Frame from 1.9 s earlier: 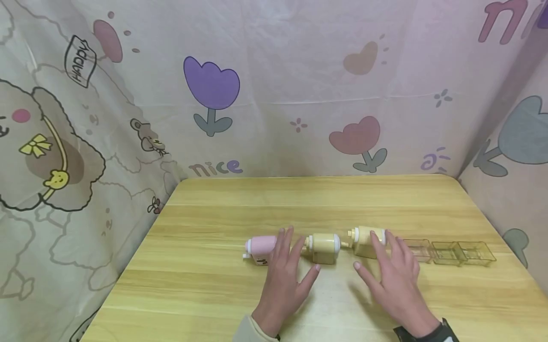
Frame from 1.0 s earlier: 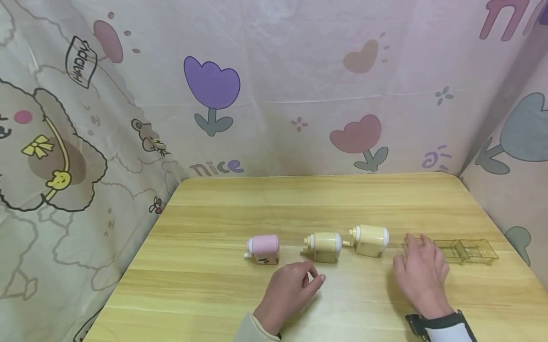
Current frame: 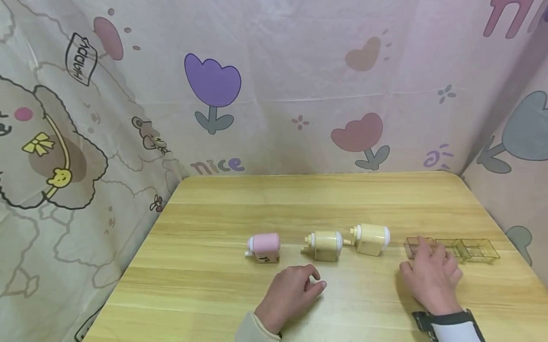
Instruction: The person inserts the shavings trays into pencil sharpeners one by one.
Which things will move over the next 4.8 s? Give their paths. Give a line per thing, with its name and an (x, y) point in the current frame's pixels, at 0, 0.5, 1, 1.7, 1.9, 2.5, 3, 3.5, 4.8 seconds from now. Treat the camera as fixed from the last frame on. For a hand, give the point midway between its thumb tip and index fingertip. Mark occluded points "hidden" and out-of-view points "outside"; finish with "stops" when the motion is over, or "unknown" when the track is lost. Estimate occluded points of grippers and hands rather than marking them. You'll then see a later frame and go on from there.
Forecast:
clear pink shavings tray: (420, 248) (414, 248) (407, 252) (404, 256) (401, 259) (389, 267) (377, 273) (367, 275) (356, 275)
right hand: (413, 252) (413, 252) (415, 250) (409, 258) (405, 260) (391, 269) (380, 276) (371, 279) (360, 278)

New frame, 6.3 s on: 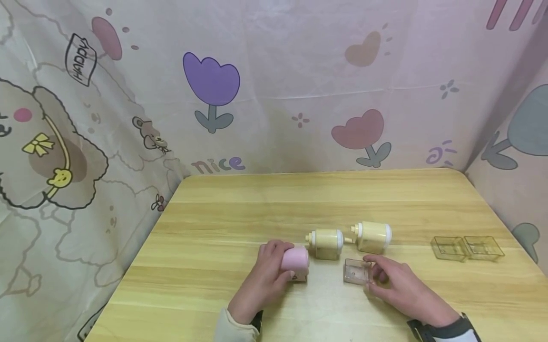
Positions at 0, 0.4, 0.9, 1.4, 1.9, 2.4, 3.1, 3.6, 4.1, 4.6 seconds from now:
pink pencil sharpener: (294, 263) (310, 274) (315, 274) (317, 275) stops
clear pink shavings tray: (358, 272) (358, 272) (358, 272) (358, 273) (356, 274) (352, 275) (345, 278) (342, 280) (337, 279) (334, 279)
left hand: (288, 262) (303, 272) (310, 273) (312, 275) stops
right hand: (361, 275) (362, 275) (361, 275) (361, 276) (360, 277) (356, 278) (349, 281) (344, 283) (338, 283) (335, 282)

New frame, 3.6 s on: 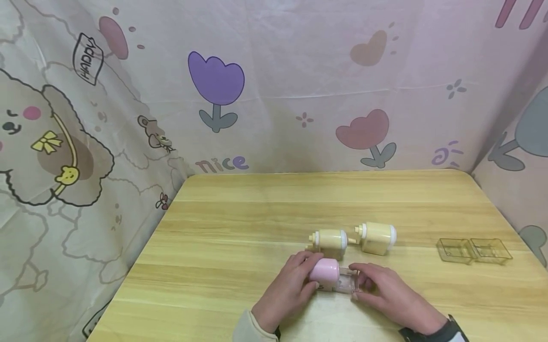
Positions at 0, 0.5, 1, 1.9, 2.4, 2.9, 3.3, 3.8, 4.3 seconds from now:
clear pink shavings tray: (345, 280) (340, 280) (337, 280) (335, 280) (333, 281) stops
right hand: (347, 284) (342, 283) (338, 282) (333, 281) (332, 283) stops

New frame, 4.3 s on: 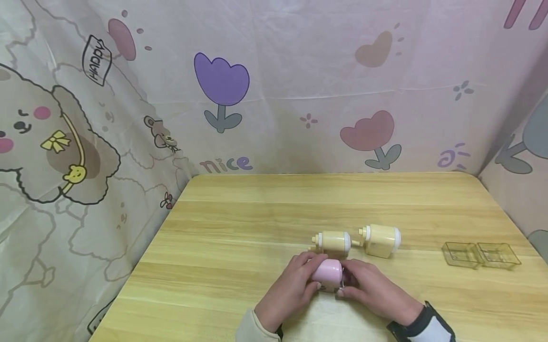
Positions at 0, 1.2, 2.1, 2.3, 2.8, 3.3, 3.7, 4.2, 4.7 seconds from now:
pink pencil sharpener: (325, 275) (325, 274) (326, 274) (326, 274) (323, 276) (291, 255) (284, 246) stops
left hand: (320, 273) (321, 273) (320, 272) (320, 273) (317, 275) (284, 254) (275, 243) (297, 247) (325, 284)
right hand: (330, 285) (329, 285) (327, 285) (327, 285) (328, 284) (346, 288) (347, 290) (367, 284) (401, 268)

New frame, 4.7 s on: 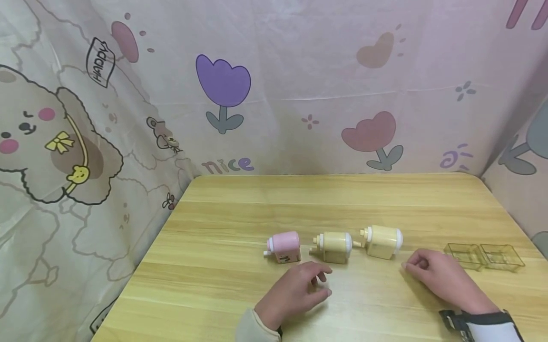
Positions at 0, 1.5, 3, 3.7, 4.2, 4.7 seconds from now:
clear yellow shavings tray: (464, 256) (461, 254) (445, 251) (436, 252) (428, 261) (423, 269)
right hand: (403, 269) (453, 249) (451, 253) (436, 254) (427, 261) (423, 272)

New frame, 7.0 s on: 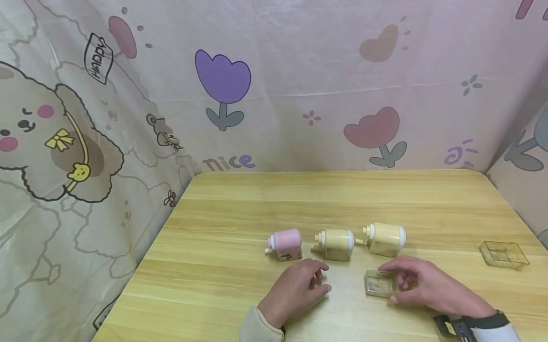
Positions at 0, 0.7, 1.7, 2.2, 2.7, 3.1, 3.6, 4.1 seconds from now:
yellow pencil sharpener: (337, 245) (337, 245) (335, 260) (334, 271) (334, 273) (333, 273) (333, 273) hidden
clear yellow shavings tray: (381, 284) (376, 284) (371, 285) (371, 285) (372, 285) (370, 284) (366, 282) (360, 282)
left hand: (325, 282) (328, 249) (325, 260) (324, 271) (330, 273) stops
right hand: (385, 288) (378, 288) (374, 290) (375, 289) (375, 289) (375, 291) (369, 288) (364, 287)

